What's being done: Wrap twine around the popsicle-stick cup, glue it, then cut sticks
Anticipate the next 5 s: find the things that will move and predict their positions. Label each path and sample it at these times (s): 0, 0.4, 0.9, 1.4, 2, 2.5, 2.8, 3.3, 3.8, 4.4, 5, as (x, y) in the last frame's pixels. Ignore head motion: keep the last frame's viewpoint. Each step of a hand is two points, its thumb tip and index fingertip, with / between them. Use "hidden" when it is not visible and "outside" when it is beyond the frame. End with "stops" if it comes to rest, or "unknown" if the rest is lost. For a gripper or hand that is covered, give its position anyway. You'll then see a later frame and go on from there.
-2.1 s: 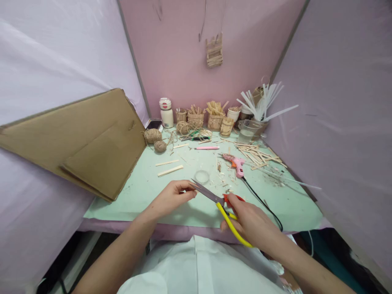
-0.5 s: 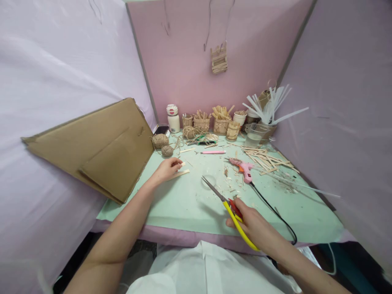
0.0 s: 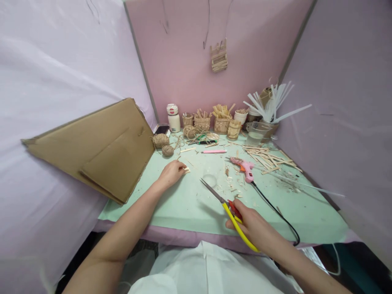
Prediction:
flat wooden popsicle stick: (186, 169) (187, 170) (176, 173) stops
flat wooden popsicle stick: hidden hidden (181, 166) (182, 172) (209, 201) (211, 205) (211, 207) (211, 207) (207, 207) (206, 188) (206, 182)
left hand: (185, 169)/(187, 168) (186, 171)/(187, 170) (177, 165)/(178, 165) (186, 164)/(185, 161) (212, 192)/(211, 190) (213, 190)/(211, 192) (214, 191)/(212, 193) (214, 191)/(211, 195) (213, 192)/(210, 196) (212, 188)/(213, 191) (210, 183)/(211, 186)
right hand: (228, 218)/(238, 218) (229, 219)/(237, 218) (226, 220)/(234, 220) (226, 218)/(235, 215) (224, 220)/(230, 213) (223, 220)/(229, 216) (225, 222)/(229, 218) (226, 223)/(229, 220) (229, 222)/(231, 222) (230, 216)/(238, 215) (225, 219)/(232, 216)

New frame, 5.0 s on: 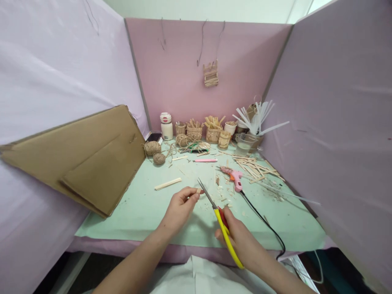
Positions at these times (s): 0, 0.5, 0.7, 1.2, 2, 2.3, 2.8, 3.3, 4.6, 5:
scissors with yellow and red handles: (218, 212) (217, 212) (217, 212) (218, 216) (222, 220) stops
flat wooden popsicle stick: (197, 193) (202, 214) (203, 217) (201, 219) (192, 221) (190, 221) (188, 222) (189, 218) (191, 218) (195, 207)
left hand: (202, 193)/(203, 197) (205, 195)/(204, 198) (206, 195)/(204, 200) (207, 197)/(205, 201) (202, 203)/(202, 207) (203, 202)/(204, 207) (203, 205)/(205, 209) (202, 202)/(203, 205) stops
right hand: (216, 231)/(223, 227) (215, 231)/(221, 227) (215, 231)/(221, 229) (219, 231)/(224, 233) (225, 234)/(230, 238) (225, 235)/(233, 237) (225, 235)/(233, 239) (225, 238)/(229, 229) (225, 237)/(229, 233) (224, 238)/(230, 230)

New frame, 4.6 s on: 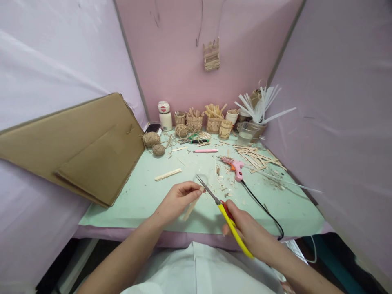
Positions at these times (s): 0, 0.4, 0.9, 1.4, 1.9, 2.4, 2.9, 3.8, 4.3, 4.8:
scissors with yellow and red handles: (222, 207) (222, 208) (222, 208) (225, 204) (222, 209) (222, 210) (223, 207) (215, 198) stops
flat wooden popsicle stick: (191, 207) (194, 197) (198, 192) (199, 193) (194, 192) (194, 193) (198, 194) (198, 200) (199, 201) (201, 203)
left hand: (202, 192)/(204, 193) (202, 193)/(206, 194) (202, 194)/(206, 196) (202, 193)/(203, 196) (201, 196)/(206, 198) (200, 198)/(205, 200) (201, 198)/(204, 200) (200, 182)/(200, 183) stops
right hand: (225, 225)/(229, 221) (223, 225)/(229, 218) (223, 225)/(229, 222) (227, 222)/(234, 220) (226, 227)/(228, 218) (226, 228)/(226, 217) (226, 220)/(230, 220) (216, 213)/(217, 206) stops

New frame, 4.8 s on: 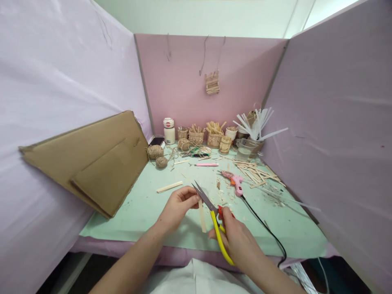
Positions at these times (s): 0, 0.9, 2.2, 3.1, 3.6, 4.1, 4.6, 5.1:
scissors with yellow and red handles: (216, 213) (221, 209) (221, 213) (221, 217) (223, 214) (220, 215) (221, 217) (224, 212)
flat wooden popsicle stick: (202, 215) (198, 213) (194, 217) (192, 214) (200, 201) (194, 199) (195, 200) (197, 200)
left hand: (201, 195)/(201, 196) (202, 196)/(201, 198) (203, 201)/(204, 201) (203, 203)/(205, 205) (202, 199)/(203, 201) (198, 203)/(202, 203) (199, 204)/(203, 205) (200, 199)/(202, 202)
right hand: (215, 230)/(218, 222) (220, 226)/(226, 223) (223, 230)/(227, 225) (225, 231)/(228, 230) (227, 230)/(231, 227) (221, 233)/(226, 224) (225, 232)/(226, 227) (225, 229)/(231, 226)

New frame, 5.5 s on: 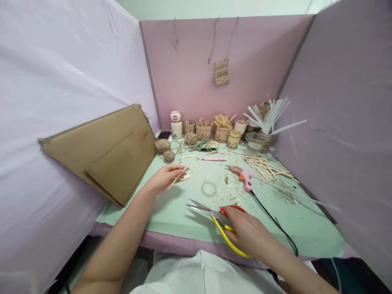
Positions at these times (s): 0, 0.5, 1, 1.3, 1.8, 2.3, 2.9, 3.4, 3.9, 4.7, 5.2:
scissors with yellow and red handles: (218, 218) (209, 203) (216, 190) (215, 191) (214, 194) (215, 195) (215, 196) (216, 196) (219, 200) stops
flat wooden popsicle stick: (178, 177) (174, 175) (190, 184) (197, 192) (199, 195) (201, 196) (201, 198) (201, 199) (195, 199) stops
left hand: (186, 170)/(188, 170) (182, 166)/(185, 164) (196, 172)/(195, 173) (200, 177)/(198, 176) (201, 180)/(199, 179) (201, 181)/(200, 180) (202, 182)/(200, 180) (202, 183)/(201, 182) (202, 186)/(202, 186) stops
right hand: (228, 226)/(227, 223) (215, 212)/(213, 207) (213, 200)/(218, 200) (214, 203)/(215, 198) (215, 205)/(217, 200) (216, 206)/(217, 201) (216, 206)/(218, 203) (217, 209)/(218, 205) (219, 209)/(225, 212) (216, 210)/(222, 207) (216, 210)/(223, 210)

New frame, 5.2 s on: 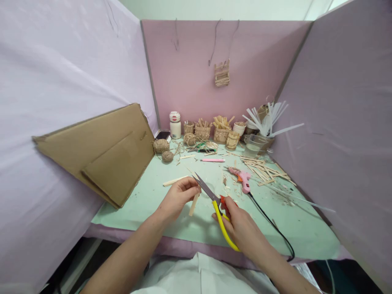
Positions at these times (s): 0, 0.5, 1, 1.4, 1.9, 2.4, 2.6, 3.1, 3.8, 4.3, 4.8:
scissors with yellow and red handles: (217, 202) (221, 197) (223, 199) (220, 203) (216, 206) (213, 212) (212, 213) (210, 214) (210, 218) stops
flat wooden popsicle stick: (174, 180) (174, 180) (174, 180) (174, 180) (174, 180) (184, 175) (176, 168) hidden hidden hidden hidden
flat wooden popsicle stick: (194, 202) (191, 200) (174, 171) (184, 174) (184, 175) (181, 175) (173, 168) hidden hidden hidden hidden
flat wooden popsicle stick: (174, 182) (174, 182) (174, 182) (174, 182) (174, 182) (184, 177) (176, 169) hidden hidden hidden hidden
thin wooden sliver: (190, 171) (190, 171) (190, 171) (190, 171) (190, 171) (190, 171) (190, 171) (190, 171) (195, 172) (186, 162) (182, 165)
left hand: (201, 188)/(201, 188) (201, 188)/(200, 185) (179, 171)/(180, 172) (184, 173)/(187, 174) (183, 176)/(184, 176) (176, 178)/(179, 178) (168, 173)/(171, 173) (173, 163)/(176, 161) (190, 170)/(191, 169) (190, 161)/(188, 158) (187, 161)/(185, 158)
right hand: (215, 212)/(222, 212) (218, 208)/(228, 214) (221, 209)/(231, 214) (217, 213)/(228, 217) (215, 216)/(224, 219) (213, 223)/(220, 223) (213, 224)/(219, 223) (215, 224)/(218, 221) (216, 225)/(216, 218) (215, 224)/(215, 218) (217, 225)/(217, 221)

